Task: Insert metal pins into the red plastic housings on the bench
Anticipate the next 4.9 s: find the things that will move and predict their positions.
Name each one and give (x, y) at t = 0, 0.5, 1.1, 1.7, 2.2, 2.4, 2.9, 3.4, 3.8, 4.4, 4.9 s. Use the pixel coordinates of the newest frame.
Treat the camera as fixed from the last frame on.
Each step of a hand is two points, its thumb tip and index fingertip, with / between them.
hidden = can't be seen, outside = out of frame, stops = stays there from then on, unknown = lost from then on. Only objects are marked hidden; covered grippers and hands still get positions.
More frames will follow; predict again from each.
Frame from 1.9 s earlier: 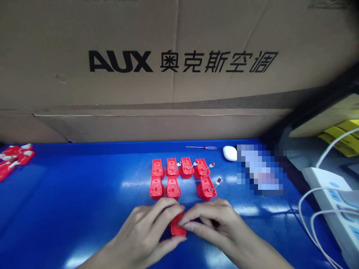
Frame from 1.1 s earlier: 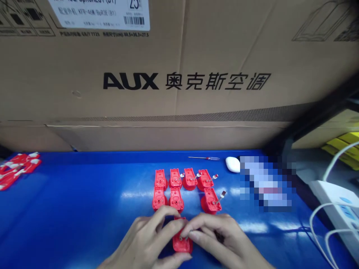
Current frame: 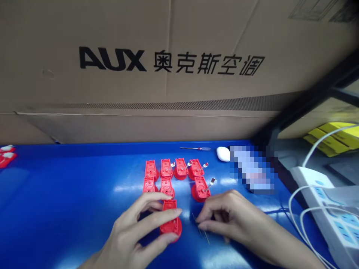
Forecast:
red plastic lamp-socket housing: (171, 220) (171, 222) (172, 222) (172, 234) (174, 222) (173, 226) (167, 223) (167, 227) (166, 229) (170, 220) (170, 222)
left hand: (166, 229)/(177, 213) (168, 233)/(181, 218) (168, 234)/(181, 219) (173, 234)/(174, 203) (173, 232)/(176, 207) (175, 239)/(174, 213) (168, 224)/(170, 215) (167, 227)/(173, 219) (161, 230)/(173, 217) (172, 239)/(171, 196) (168, 236)/(175, 204)
right hand: (197, 226)/(199, 228) (198, 219)/(198, 223) (198, 220)/(197, 222) (190, 245)/(177, 212) (178, 243)/(175, 216) (179, 249)/(172, 216) (169, 246)/(171, 217) (170, 254)/(172, 222) (171, 255)/(172, 223) (187, 237)/(173, 223) (183, 238)/(174, 227)

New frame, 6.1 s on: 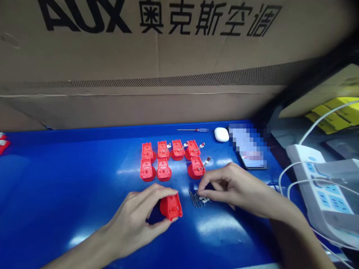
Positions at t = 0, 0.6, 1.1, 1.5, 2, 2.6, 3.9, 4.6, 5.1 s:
red plastic lamp-socket housing: (171, 206) (172, 206) (171, 198) (172, 196) (182, 174) (180, 169) stops
metal pin with white tag: (208, 161) (208, 161) (208, 161) (208, 161) (208, 161) (208, 161) (208, 161) (209, 162) (203, 187)
left hand: (170, 214)/(176, 195) (172, 214)/(177, 194) (168, 209)/(169, 186) (166, 209)/(169, 187) (160, 193)/(165, 178) (160, 191)/(170, 177) (160, 191)/(170, 176) (160, 191)/(170, 176) (160, 192)/(170, 179)
right hand: (199, 193)/(201, 198) (196, 194)/(198, 195) (178, 215)/(173, 205) (179, 212)/(175, 202) (188, 184)/(186, 178) (187, 180)/(182, 171) (209, 159)/(212, 152) (206, 161)/(212, 168) (196, 189)/(205, 195)

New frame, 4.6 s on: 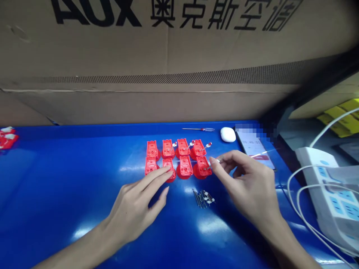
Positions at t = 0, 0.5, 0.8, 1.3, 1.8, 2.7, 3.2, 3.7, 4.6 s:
red plastic lamp-socket housing: (203, 167) (203, 167) (203, 167) (203, 167) (203, 167) (207, 166) (182, 216) (172, 230) (175, 212)
metal pin with white tag: (215, 162) (209, 187) (218, 197) (211, 193) hidden hidden hidden hidden hidden
left hand: (164, 189)/(174, 175) (164, 190)/(175, 178) (164, 191)/(175, 180) (163, 190)/(174, 180) (163, 191)/(173, 180) (163, 191)/(172, 180) (181, 229)/(178, 186) (191, 254)/(190, 206) (174, 218)/(182, 192)
right hand: (212, 161)/(217, 168) (202, 189)/(211, 195) (212, 204)/(230, 211) (219, 198)/(230, 206) (214, 191)/(222, 202) (215, 165)/(214, 165) (193, 231)/(192, 227) (186, 243)/(181, 235) (179, 229)/(179, 223)

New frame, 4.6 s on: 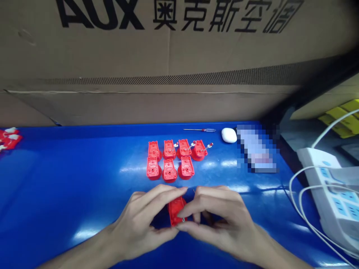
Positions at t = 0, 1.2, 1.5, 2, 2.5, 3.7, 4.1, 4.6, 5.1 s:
red plastic lamp-socket housing: (177, 211) (174, 203) stops
left hand: (176, 218)/(184, 192) (178, 212)/(180, 188) (178, 210)/(181, 189) (179, 213)/(182, 190) (179, 213)/(181, 190) (178, 213)/(181, 190) (179, 213)/(181, 192) (175, 210)/(181, 190) (180, 213)/(183, 190)
right hand: (181, 229)/(181, 223) (199, 184)/(205, 192) (197, 191)/(204, 199) (194, 198)/(197, 204) (192, 196)/(192, 199) (194, 196)/(191, 192) (187, 205)/(186, 206) (182, 212)/(177, 214) (200, 188)/(199, 191)

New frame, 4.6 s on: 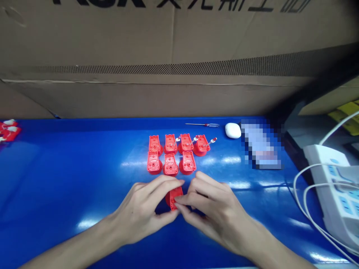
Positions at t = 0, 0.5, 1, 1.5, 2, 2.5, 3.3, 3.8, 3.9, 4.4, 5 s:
red plastic lamp-socket housing: (175, 198) (176, 199) (176, 198) (176, 198) (178, 198) (178, 198) (185, 192) (212, 164) (208, 165) (205, 164) (204, 163)
left hand: (175, 204)/(182, 185) (180, 208)/(184, 185) (179, 206)/(183, 184) (180, 207)/(183, 184) (180, 208)/(183, 183) (176, 205)/(183, 182) (177, 206)/(178, 178) (171, 199)/(176, 177) (170, 198)/(174, 176) (169, 198)/(175, 177) (166, 189)/(173, 181)
right hand: (183, 207)/(178, 209) (202, 183)/(200, 186) (203, 192)/(205, 199) (203, 190)/(205, 194) (184, 209)/(181, 201) (183, 210)/(181, 203) (193, 205)/(186, 198) (218, 175)/(213, 169) (213, 174)/(209, 171) (209, 171)/(207, 167) (211, 171)/(207, 166)

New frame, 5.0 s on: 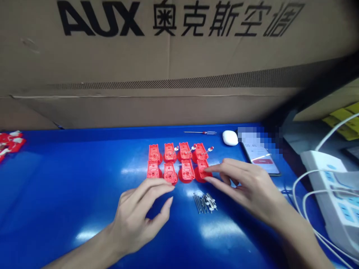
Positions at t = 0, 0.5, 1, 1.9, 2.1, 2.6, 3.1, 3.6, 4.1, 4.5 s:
red plastic lamp-socket housing: (169, 152) (169, 152) (170, 152) (179, 185) (187, 212) (183, 213) stops
red plastic lamp-socket housing: (170, 173) (170, 173) (170, 173) (170, 173) (170, 173) (171, 173) (170, 159) (170, 154) stops
left hand: (166, 198)/(173, 190) (165, 156)/(166, 151) (171, 147)/(170, 146) (180, 173)/(174, 178) (186, 199)/(187, 207) (172, 190)/(181, 186) (172, 167)/(175, 166) (170, 160)/(175, 160) (189, 223)/(198, 221) (191, 221)/(195, 221)
right hand: (211, 179)/(206, 174) (212, 180)/(206, 176) (215, 180)/(208, 177) (214, 185)/(207, 181) (207, 203)/(200, 200) (206, 203)/(196, 203) (206, 203)/(197, 202) (207, 206)/(195, 206) (205, 247)/(197, 227) (196, 233)/(193, 225)

